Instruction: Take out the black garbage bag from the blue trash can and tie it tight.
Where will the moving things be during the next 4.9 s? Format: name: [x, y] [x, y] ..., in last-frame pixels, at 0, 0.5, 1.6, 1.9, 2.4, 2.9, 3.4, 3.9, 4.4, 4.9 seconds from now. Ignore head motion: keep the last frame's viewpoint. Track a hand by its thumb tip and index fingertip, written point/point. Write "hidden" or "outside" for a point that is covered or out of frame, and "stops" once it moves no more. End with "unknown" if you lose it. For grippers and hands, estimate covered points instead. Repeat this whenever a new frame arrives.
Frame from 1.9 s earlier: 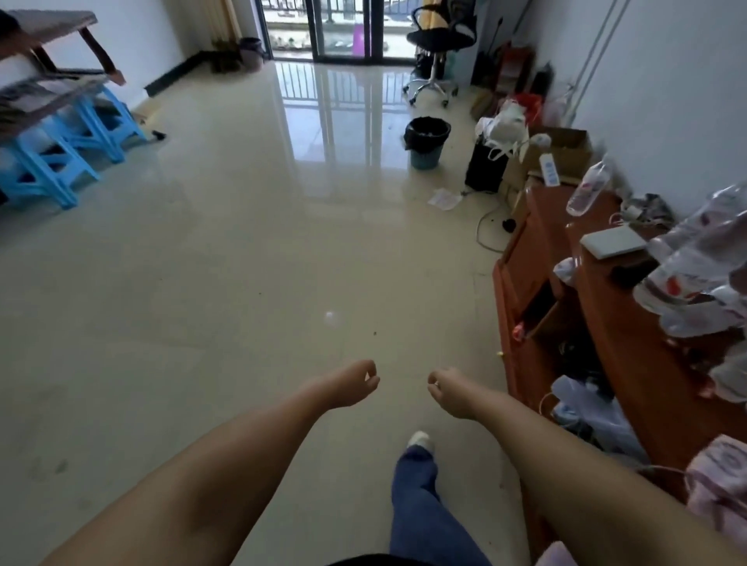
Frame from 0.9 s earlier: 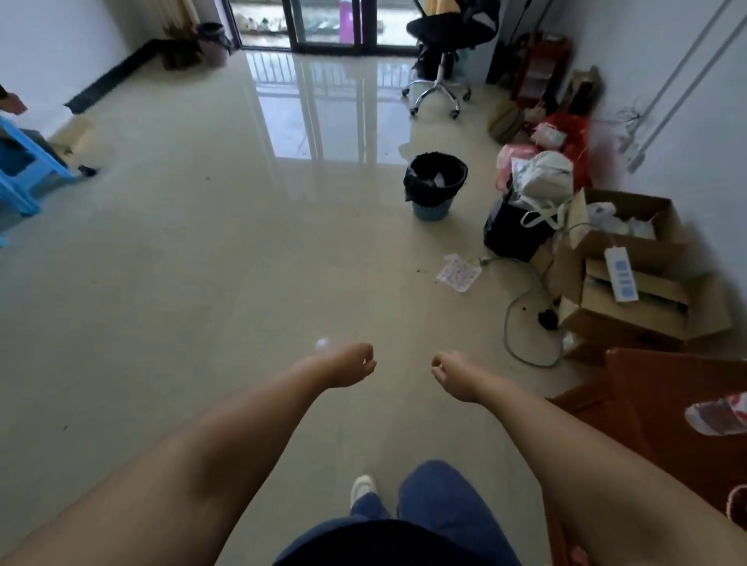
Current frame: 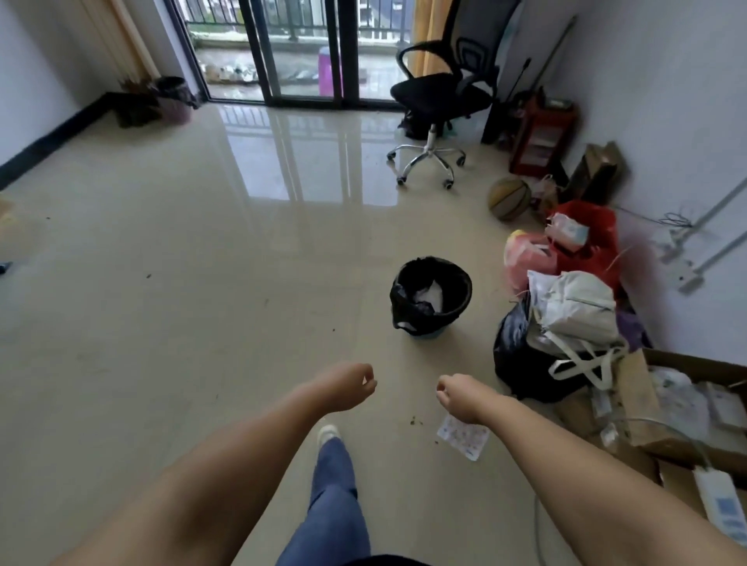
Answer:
black garbage bag: [431, 295] [431, 295] [419, 287] [401, 278] [391, 277] [392, 276] [388, 270] [388, 269] [392, 274] [380, 279]
left hand: [374, 381]/[368, 383] [367, 275]/[363, 282] [401, 278]/[400, 284] [374, 268]/[375, 275] [366, 267]/[362, 275] [364, 266]/[364, 270] [356, 242]/[357, 244] [388, 262]/[393, 267] [371, 254]/[377, 251] [381, 267]/[388, 265]
right hand: [438, 388]/[443, 391] [417, 294]/[419, 304] [440, 301]/[453, 304] [412, 289]/[410, 294] [417, 287]/[412, 291] [429, 293]/[427, 292] [429, 270]/[423, 264] [386, 276]/[389, 265] [408, 271]/[406, 274] [384, 272]/[383, 268]

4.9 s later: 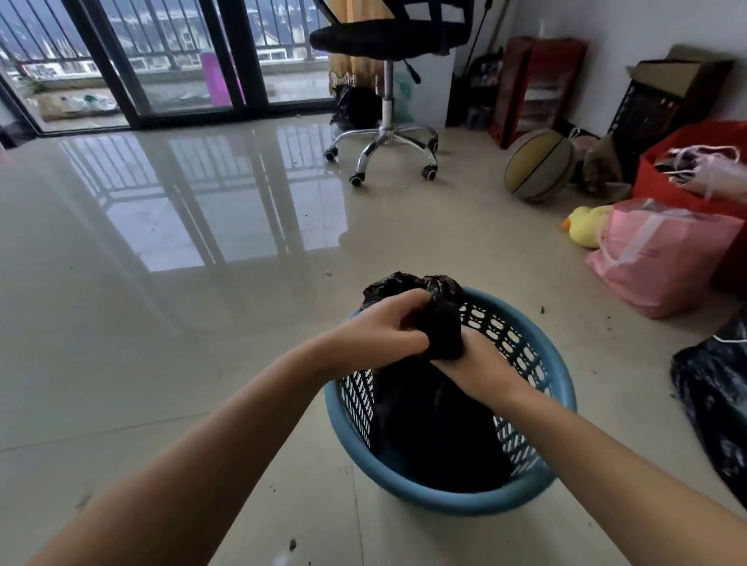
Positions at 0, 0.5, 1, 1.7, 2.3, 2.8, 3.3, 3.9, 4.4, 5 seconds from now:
black garbage bag: [426, 385] [451, 386] [456, 344] [494, 317] [440, 438] [434, 407] [430, 423] [451, 449] [452, 455] [458, 468]
blue plastic mesh trash can: [449, 420] [449, 420] [441, 421] [336, 301] [338, 289] stops
left hand: [422, 341]/[445, 327] [415, 334]/[439, 321] [356, 376]/[353, 353] [321, 321]/[298, 326] [384, 342]/[390, 345] [297, 248]/[312, 240] [453, 273]/[466, 260] [432, 287]/[439, 287] [443, 356]/[462, 365] [444, 341]/[468, 357]
right hand: [420, 350]/[417, 339] [454, 368]/[446, 345] [473, 293]/[469, 292] [517, 303]/[518, 317] [473, 425]/[449, 387] [526, 323]/[519, 318] [463, 308]/[446, 266] [476, 301]/[465, 322] [489, 271]/[458, 307] [485, 288]/[469, 345]

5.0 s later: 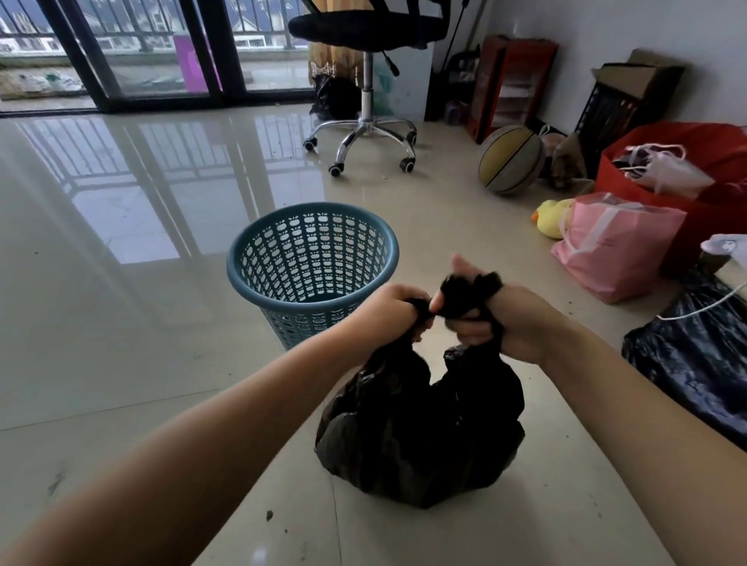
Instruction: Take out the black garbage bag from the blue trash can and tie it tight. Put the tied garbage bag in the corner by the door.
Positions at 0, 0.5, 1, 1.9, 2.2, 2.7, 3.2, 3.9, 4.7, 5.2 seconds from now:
black garbage bag: [420, 420] [417, 430] [405, 413] [392, 435] [415, 458] [427, 456] [405, 440] hidden hidden hidden
left hand: [411, 312]/[432, 324] [410, 326]/[427, 325] [349, 337]/[344, 350] [392, 338]/[407, 339] [396, 355]/[426, 355] [411, 384]/[405, 405] [393, 451]/[371, 476] unknown
right hand: [446, 258]/[431, 309] [426, 314]/[435, 303] [478, 308]/[467, 313] [428, 314]/[414, 321] [402, 350]/[414, 371] [424, 387]/[423, 390] [421, 466]/[449, 479] unknown

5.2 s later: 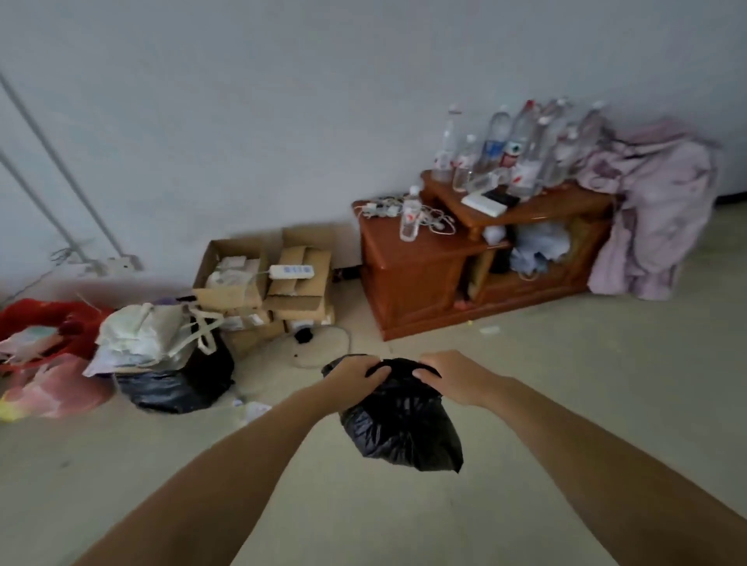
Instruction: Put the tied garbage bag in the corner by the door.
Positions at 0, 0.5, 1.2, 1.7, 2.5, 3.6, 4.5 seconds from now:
black garbage bag: [400, 418] [675, 450] outside outside outside outside outside
left hand: [391, 366]/[380, 382] [700, 378]/[673, 382] outside outside outside outside outside
right hand: [412, 368]/[426, 380] [731, 392]/[746, 410] outside outside outside outside outside

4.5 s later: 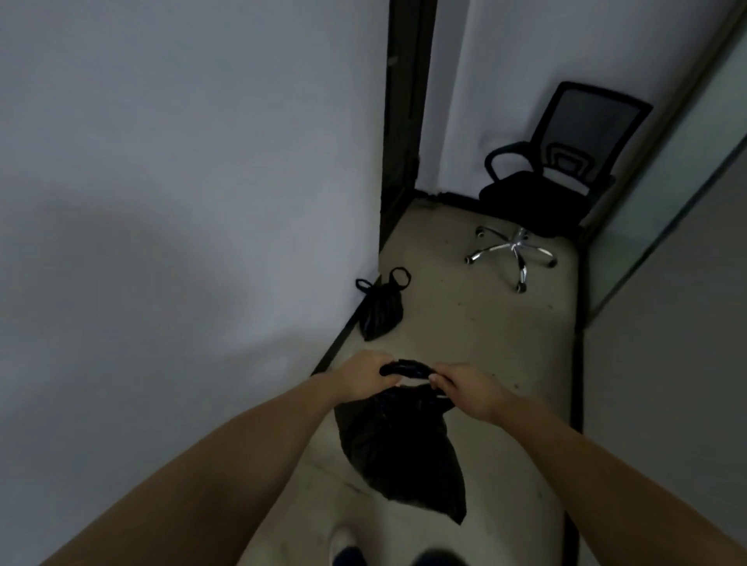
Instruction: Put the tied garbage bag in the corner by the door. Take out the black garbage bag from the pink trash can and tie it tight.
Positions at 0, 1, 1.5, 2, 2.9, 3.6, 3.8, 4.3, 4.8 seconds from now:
black garbage bag: [403, 443] [381, 301] [349, 336] [351, 347] [351, 347] hidden hidden hidden hidden
left hand: [399, 376]/[389, 382] [349, 266]/[349, 268] [326, 278]/[326, 281] [331, 271]/[330, 277] [316, 273]/[313, 277] [377, 544]/[379, 565] outside outside unknown
right hand: [432, 374]/[439, 388] [370, 284]/[374, 288] [350, 326]/[353, 326] [359, 309]/[359, 311] [333, 249]/[332, 252] [348, 487]/[338, 484] outside outside unknown

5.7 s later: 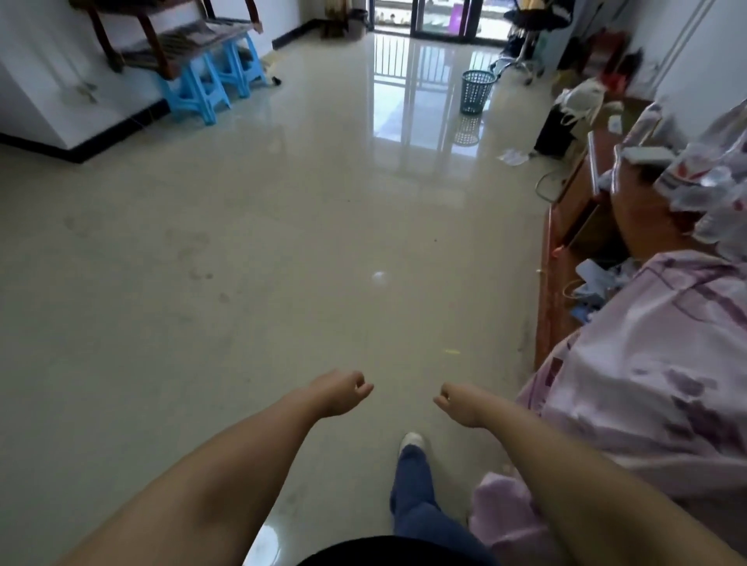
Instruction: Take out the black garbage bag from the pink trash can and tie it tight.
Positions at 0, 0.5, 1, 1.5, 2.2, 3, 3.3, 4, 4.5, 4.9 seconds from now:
left hand: [371, 383]/[356, 393] [359, 222]/[350, 235] [341, 124]/[335, 135] [342, 74]/[338, 84] [329, 31]/[325, 39] [334, 2]/[331, 4] outside outside outside outside
right hand: [435, 395]/[445, 397] [404, 219]/[410, 225] [374, 126]/[377, 133] [373, 76]/[378, 84] [353, 33]/[355, 39] [356, 4]/[359, 10] outside outside outside outside

